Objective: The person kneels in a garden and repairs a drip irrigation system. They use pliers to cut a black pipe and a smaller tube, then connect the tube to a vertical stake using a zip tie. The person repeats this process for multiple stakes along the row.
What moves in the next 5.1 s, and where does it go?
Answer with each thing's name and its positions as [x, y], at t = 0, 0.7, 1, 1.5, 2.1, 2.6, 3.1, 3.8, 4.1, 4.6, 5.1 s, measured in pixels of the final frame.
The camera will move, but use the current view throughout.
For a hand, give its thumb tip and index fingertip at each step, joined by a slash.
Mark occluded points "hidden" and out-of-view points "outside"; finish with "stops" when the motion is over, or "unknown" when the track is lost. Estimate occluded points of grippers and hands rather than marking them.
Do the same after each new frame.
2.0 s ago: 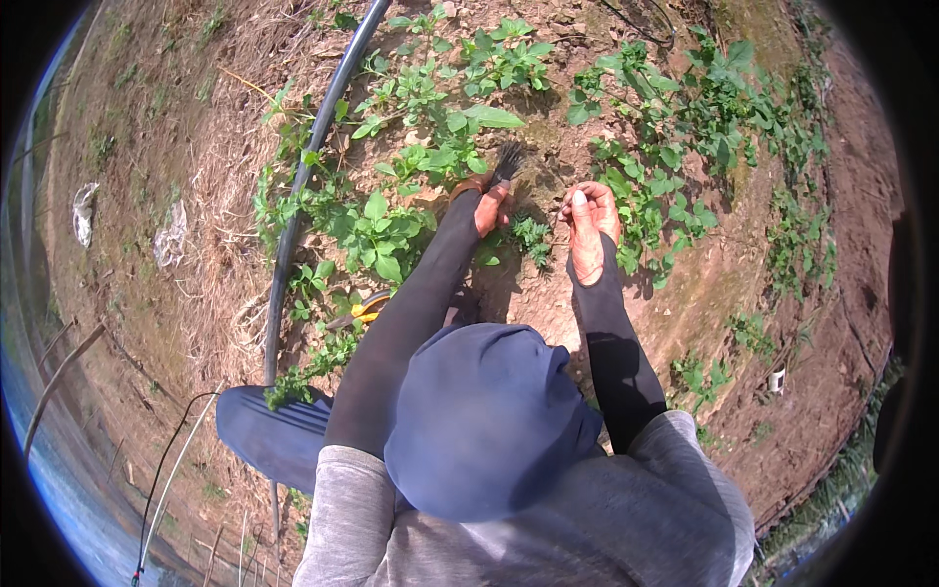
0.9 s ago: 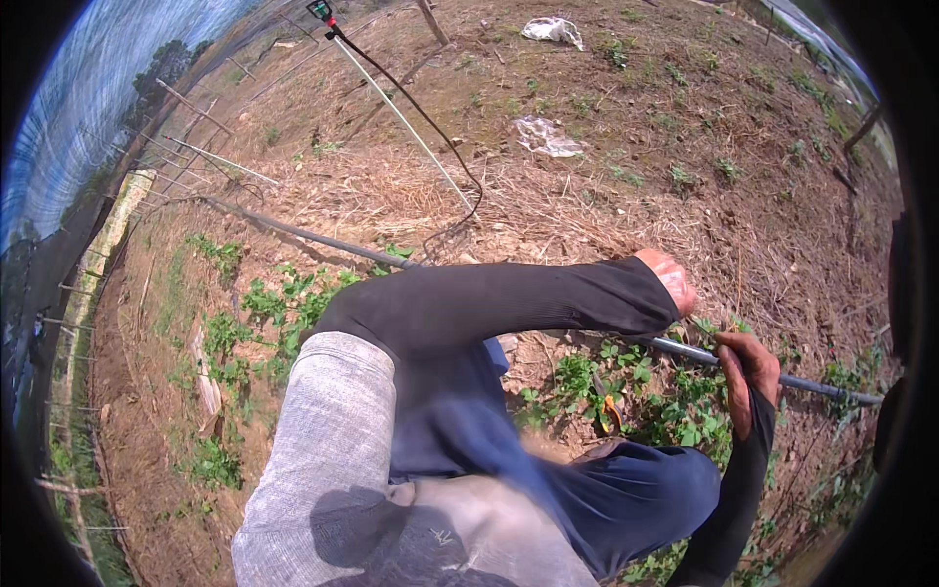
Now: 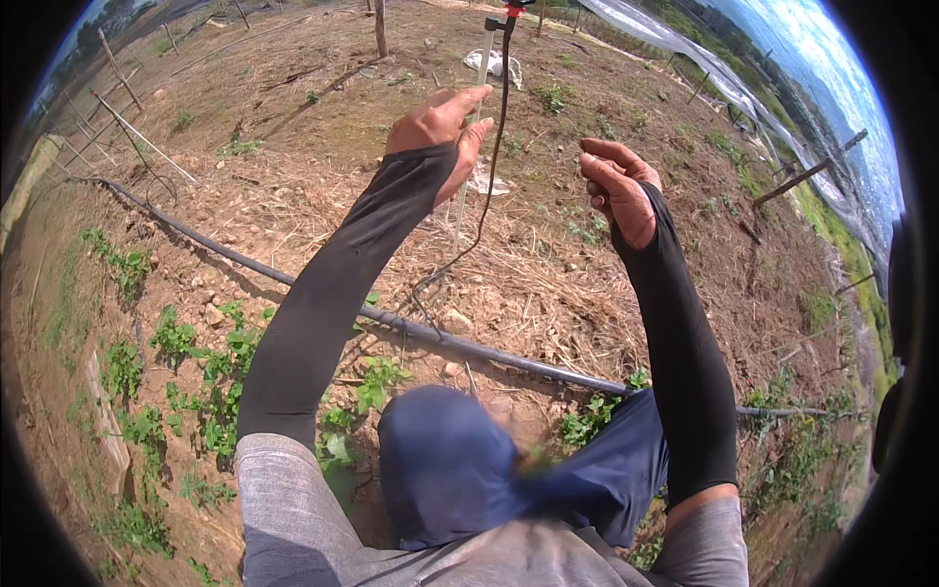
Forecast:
thin black tube with sprinkler head: [494, 154] [494, 154] [469, 162] [462, 169] [462, 174] [463, 174] [455, 169] [461, 165] [464, 167] [464, 177] [459, 197]
single thin black tie: hidden hidden hidden [473, 108] [483, 111] [488, 110] [484, 98] [492, 99] [496, 101] hidden hidden
left hand: [485, 121]/[488, 88] [462, 87]/[467, 80] [452, 93]/[454, 85] [468, 91]/[477, 93] [481, 94]/[483, 96] [483, 110]/[479, 100] [469, 84]/[470, 78] [465, 78]/[458, 59] [468, 78]/[461, 58] [488, 76]/[475, 44] [488, 119]/[477, 120]
right hand: [582, 157]/[579, 143] [487, 101]/[488, 91] [494, 96]/[487, 86] [477, 107]/[477, 92] [482, 110]/[486, 104] [493, 111]/[493, 101] [508, 110]/[499, 98] [512, 115]/[503, 103] [517, 116]/[506, 104] [490, 125]/[483, 113] [489, 89]/[498, 72]

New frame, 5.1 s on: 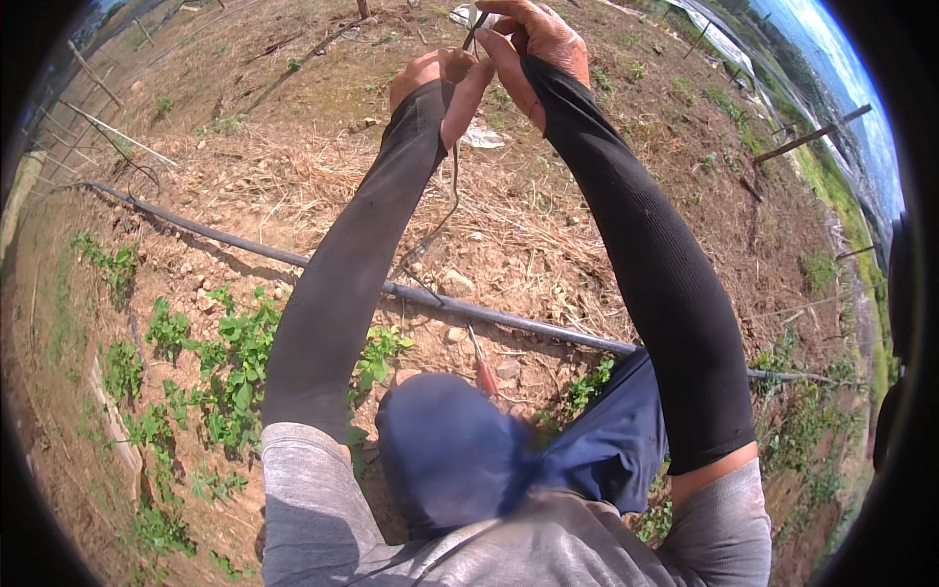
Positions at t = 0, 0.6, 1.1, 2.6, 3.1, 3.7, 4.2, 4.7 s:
thin black tube with sprinkler head: [455, 153] [446, 119] [453, 117] [486, 22] [487, 23] [450, 144] [456, 134] [458, 134]
left hand: [484, 65]/[472, 67] [443, 28]/[437, 25] [461, 11]/[476, 17] [475, 40]/[475, 32] stops
right hand: [485, 31]/[494, 12] [487, 37]/[492, 34] stops

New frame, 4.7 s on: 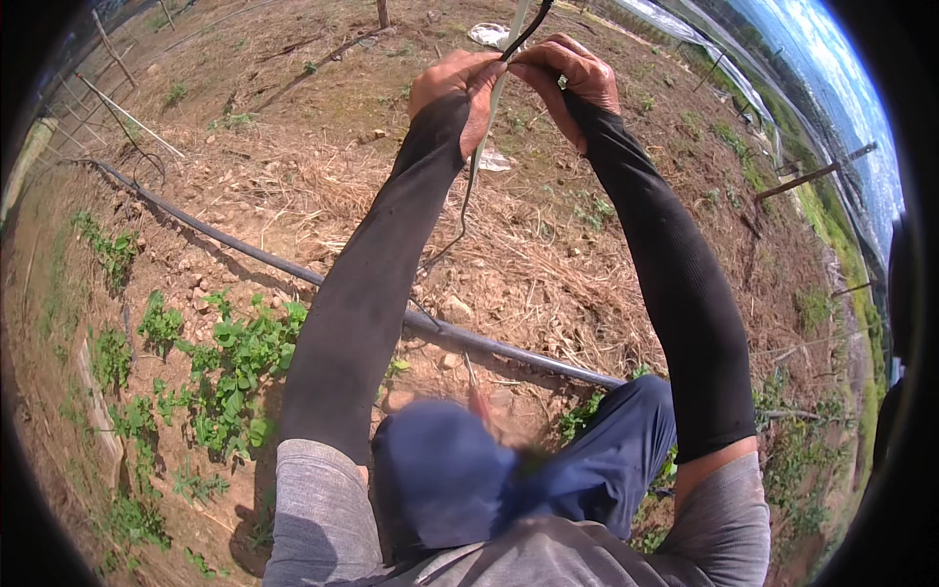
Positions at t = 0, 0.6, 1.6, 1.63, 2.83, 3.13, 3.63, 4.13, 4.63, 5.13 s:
bundle of black ties: hidden hidden hidden hidden [646, 492] [641, 499] [706, 476] [740, 519] [722, 528] outside
yellow-handled pliers: hidden hidden hidden hidden [577, 442] [577, 442] [592, 444] [609, 445] hidden hidden
red-handled screwdriver: [475, 393] [475, 393] [475, 393] [475, 393] [506, 369] [510, 365] [572, 409] [585, 391] hidden hidden
thin black tube with sprinkler head: [472, 166] [470, 166] [439, 222] [439, 222] hidden hidden hidden hidden hidden hidden
left hand: [496, 69]/[496, 60] [490, 72]/[496, 62] [518, 76]/[500, 59] [525, 88]/[507, 66] [468, 370]/[483, 365] [512, 338]/[506, 331] [597, 440]/[590, 438] [617, 433]/[613, 425] [569, 365]/[546, 344] [656, 425]/[632, 417]
right hand: [516, 71]/[518, 62] [521, 74]/[518, 59] [616, 154]/[602, 157] [639, 190]/[626, 191] [640, 491]/[646, 501] [642, 493]/[643, 493] [703, 482]/[702, 474] [731, 524]/[743, 513] [716, 546]/[722, 535] outside

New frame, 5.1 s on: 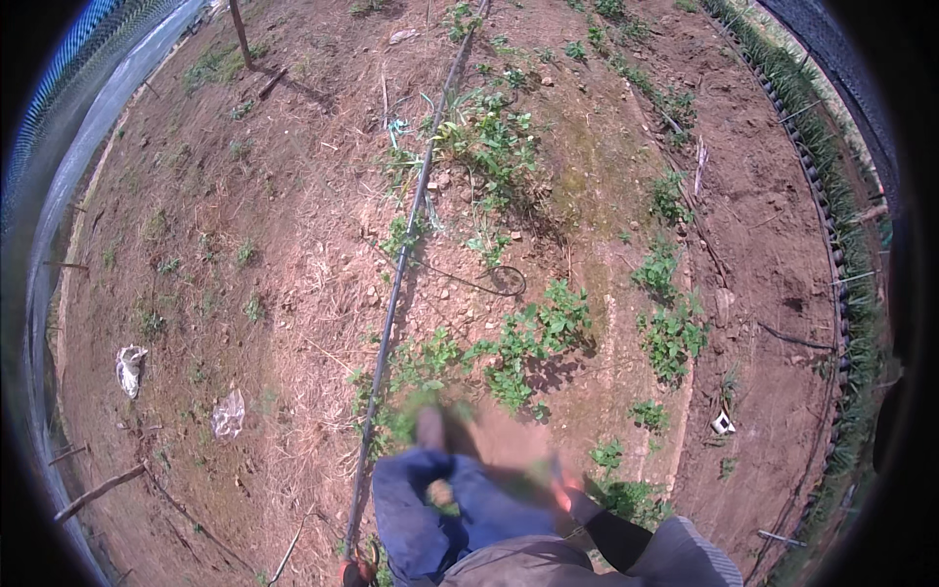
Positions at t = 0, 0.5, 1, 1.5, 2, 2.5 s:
bundle of black ties: [558, 473] [575, 384] [542, 188] [467, 165] [451, 170] [442, 200]
yellow-handled pliers: hidden hidden [375, 393] [421, 253] [444, 211] hidden
left hand: [359, 552]/[357, 559] [373, 447]/[375, 458] [367, 386]/[366, 401] [415, 247]/[403, 246] [440, 213]/[439, 215] [448, 208]/[447, 209]
right hand: [550, 483]/[557, 467] [571, 385]/[571, 377] [541, 194]/[541, 197] [473, 171]/[473, 169] [457, 174]/[454, 168] [444, 195]/[433, 200]

